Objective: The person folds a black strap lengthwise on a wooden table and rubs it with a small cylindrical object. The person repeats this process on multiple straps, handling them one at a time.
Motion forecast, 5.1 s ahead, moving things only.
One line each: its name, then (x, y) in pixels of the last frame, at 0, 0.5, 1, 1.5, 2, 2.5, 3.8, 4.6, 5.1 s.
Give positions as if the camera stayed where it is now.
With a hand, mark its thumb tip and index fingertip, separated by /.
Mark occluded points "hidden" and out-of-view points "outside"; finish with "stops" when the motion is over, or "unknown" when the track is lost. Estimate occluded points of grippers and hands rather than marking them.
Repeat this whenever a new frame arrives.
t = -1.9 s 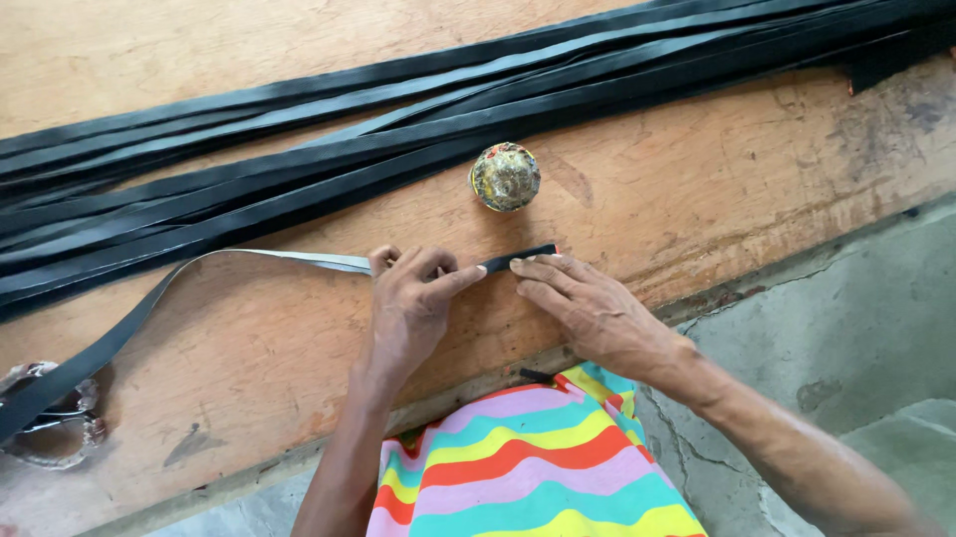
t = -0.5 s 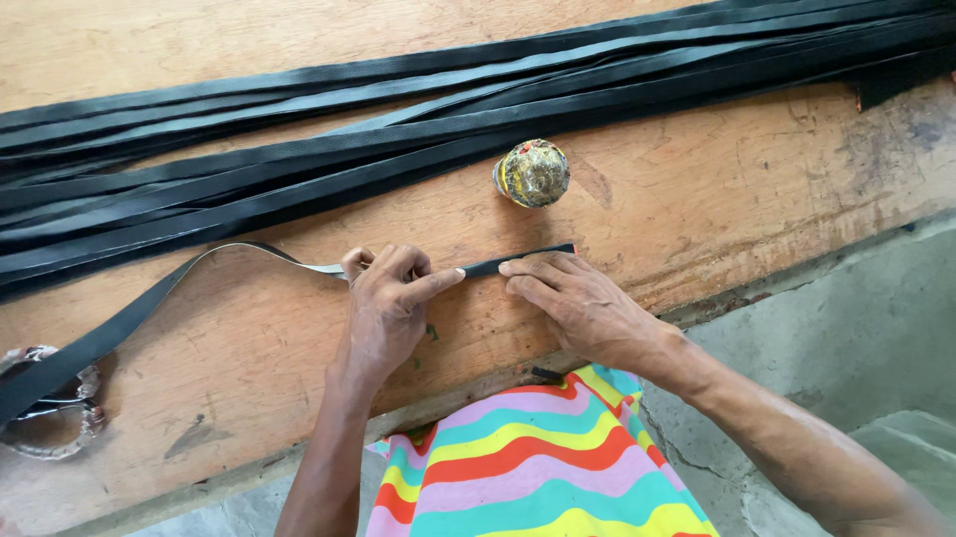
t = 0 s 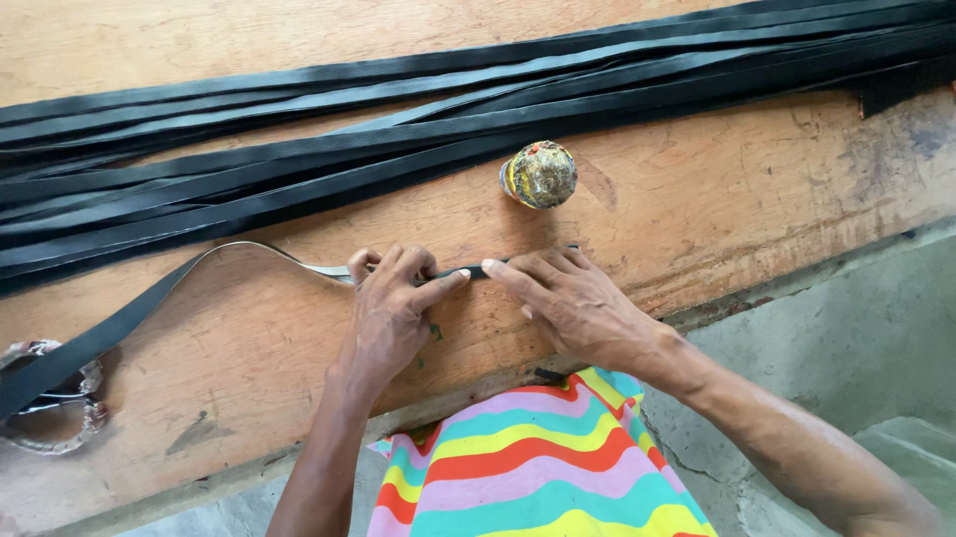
black strap with pale underside: (474, 272) (463, 273) (446, 277) (523, 262) (514, 260) (500, 259) (454, 274) (420, 280) (412, 279)
left hand: (421, 302)/(466, 278) (401, 301)/(444, 283) (402, 314)/(444, 289) (470, 288)/(514, 263) (448, 288)/(495, 272) (445, 290)/(488, 271) (391, 299)/(432, 286) (362, 307)/(405, 290) (359, 308)/(400, 289)
right hand: (532, 312)/(493, 268) (530, 320)/(486, 276) (521, 315)/(467, 281) (565, 290)/(538, 259) (563, 285)/(539, 253) (542, 313)/(518, 281) (508, 312)/(493, 289) (486, 322)/(459, 302) (453, 324)/(422, 285)

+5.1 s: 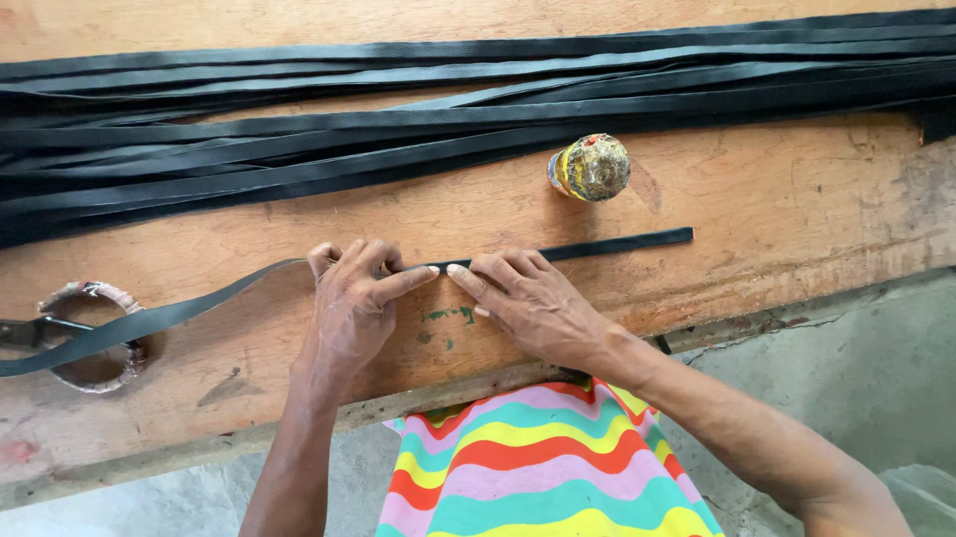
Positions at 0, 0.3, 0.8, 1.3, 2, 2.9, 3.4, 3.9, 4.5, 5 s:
black strap with pale underside: (444, 265) (533, 257) (540, 256) (530, 256) (508, 261) (481, 260) (475, 266) (534, 256) (523, 259) (511, 261)
left hand: (388, 290)/(432, 274) (484, 282)/(520, 264) (469, 280)/(519, 266) (471, 278)/(516, 265) (447, 285)/(489, 272) (420, 290)/(462, 272) (413, 295)/(454, 277) (493, 285)/(525, 262) (454, 285)/(502, 268) (463, 284)/(501, 265)
right hand: (480, 314)/(454, 272) (570, 295)/(545, 259) (588, 282)/(568, 261) (571, 297)/(549, 259) (563, 302)/(538, 279) (536, 307)/(514, 281) (532, 305)/(501, 278) (568, 298)/(542, 274) (568, 290)/(550, 271) (554, 306)/(524, 264)

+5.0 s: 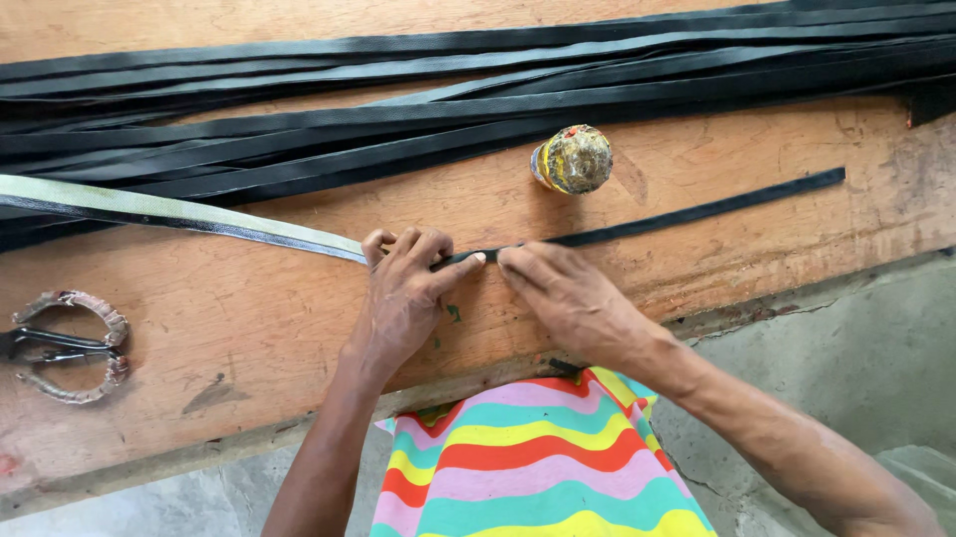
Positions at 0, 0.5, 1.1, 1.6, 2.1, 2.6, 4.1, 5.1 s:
black strap with pale underside: (490, 255) (469, 257) (449, 257) (428, 264) (399, 264) (391, 273) (534, 247) (498, 252)
left hand: (441, 279)/(480, 260) (410, 283)/(448, 267) (406, 295)/(445, 268) (363, 292)/(407, 273) (367, 297)/(403, 272) (332, 295)/(370, 278) (474, 268)/(519, 256) (436, 286)/(477, 261)
right hand: (534, 300)/(503, 258) (524, 305)/(506, 276) (500, 305)/(466, 269) (498, 307)/(462, 278) (454, 315)/(433, 290) (464, 311)/(427, 291) (578, 279)/(554, 247) (553, 291)/(522, 259)

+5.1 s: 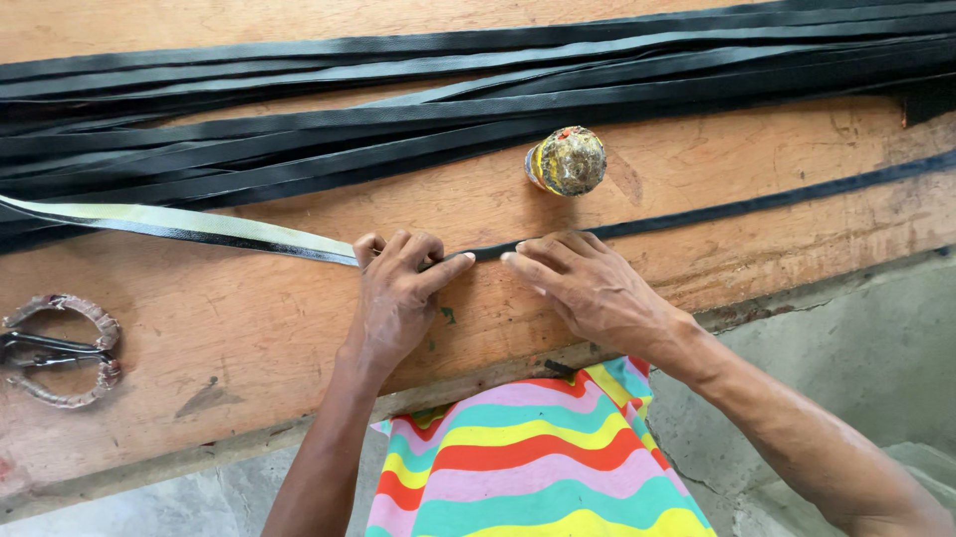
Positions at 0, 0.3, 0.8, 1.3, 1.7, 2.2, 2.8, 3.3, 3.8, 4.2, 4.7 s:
black strap with pale underside: (490, 252) (475, 251) (461, 259) (437, 254) (421, 264) (434, 262) (507, 254) (506, 257) (491, 258) (475, 263) (463, 266)
left hand: (429, 287)/(469, 261) (438, 282)/(467, 260) (395, 287)/(438, 269) (397, 293)/(428, 269) (354, 295)/(395, 275) (393, 291)/(426, 273) (435, 285)/(484, 266) (438, 291)/(483, 271) (443, 293)/(478, 266) (414, 296)/(453, 275) (414, 300)/(452, 277)
right hand: (546, 291)/(514, 259) (523, 306)/(494, 269) (525, 304)/(489, 273) (480, 307)/(456, 276) (492, 305)/(453, 279) (493, 301)/(447, 262) (561, 278)/(533, 251) (556, 283)/(530, 253) (533, 308)/(513, 280) (549, 304)/(509, 277) (519, 302)/(483, 267)

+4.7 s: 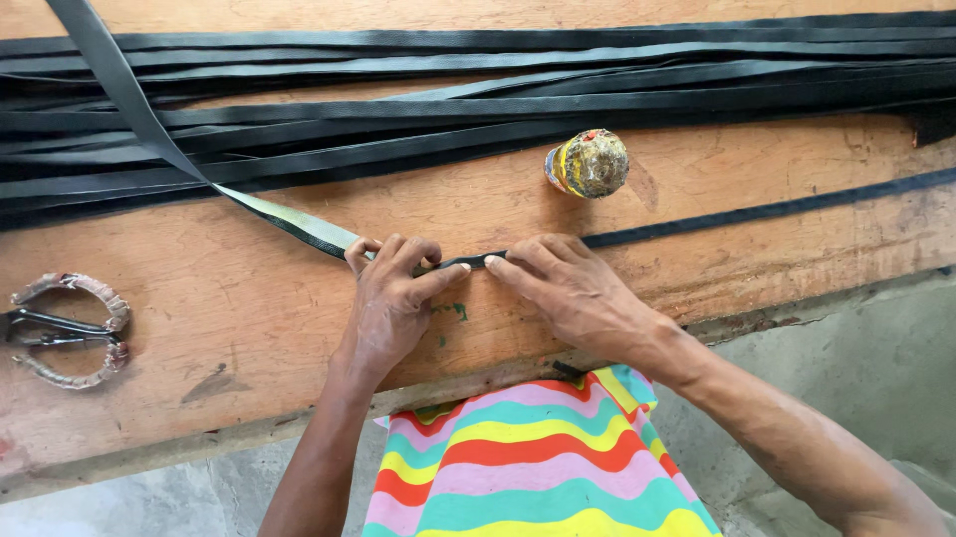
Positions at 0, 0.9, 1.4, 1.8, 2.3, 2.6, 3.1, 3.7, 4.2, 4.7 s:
black strap with pale underside: (476, 261) (457, 265) (452, 262) (523, 253) (491, 253) (562, 243) (545, 245) (537, 246) (515, 250) (505, 251)
left hand: (425, 293)/(465, 271) (395, 294)/(434, 270) (394, 297)/(428, 271) (442, 280)/(471, 257) (354, 290)/(387, 267) (494, 275)/(529, 254) (481, 264)/(528, 249) (465, 271)/(514, 250) (457, 274)/(500, 253) (438, 277)/(484, 259)
right hand: (530, 299)/(496, 263) (515, 300)/(487, 264) (535, 294)/(479, 264) (599, 286)/(584, 252) (612, 251)/(596, 234) (715, 228)/(702, 204) (595, 275)/(570, 244) (589, 274)/(566, 239) (565, 298)/(546, 274) (563, 291)/(540, 269)

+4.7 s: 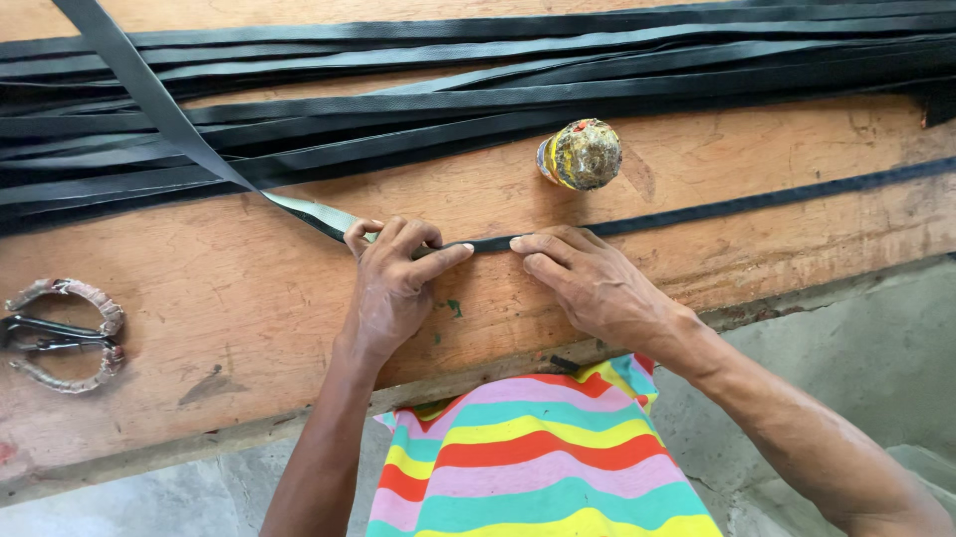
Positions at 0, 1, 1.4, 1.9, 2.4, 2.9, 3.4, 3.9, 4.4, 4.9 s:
black strap with pale underside: (491, 245) (449, 246) (424, 246) (405, 251) (384, 253) (370, 259) (447, 250) (540, 243) (543, 244) (520, 242)
left hand: (426, 272)/(470, 253) (380, 275)/(422, 253) (382, 280)/(421, 252) (341, 283)/(379, 261) (347, 285)/(376, 264) (308, 291)/(342, 267) (405, 284)/(431, 262) (478, 263)/(523, 252) stops
right hand: (551, 283)/(527, 262) (514, 293)/(484, 264) (480, 297)/(444, 259) (486, 295)/(450, 271) (436, 296)/(397, 260) (444, 297)/(413, 274) (507, 271)/(465, 239) (590, 260)/(568, 237) (591, 271)/(566, 241) (566, 292)/(539, 260)

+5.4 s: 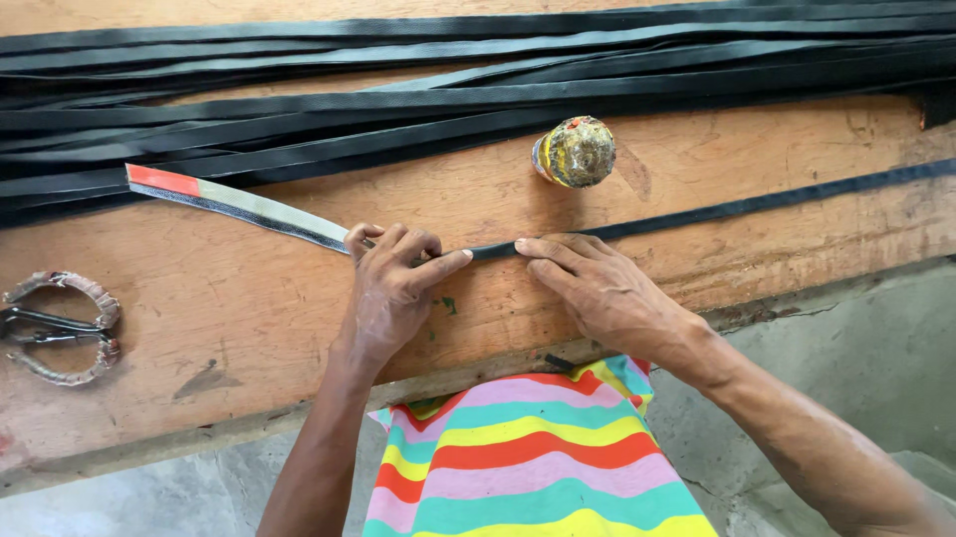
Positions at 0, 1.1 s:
black strap with pale underside: (494, 251) (457, 254)
left hand: (428, 275)/(469, 258) (399, 290)/(430, 266)
right hand: (567, 295)/(534, 269) (518, 301)/(489, 266)

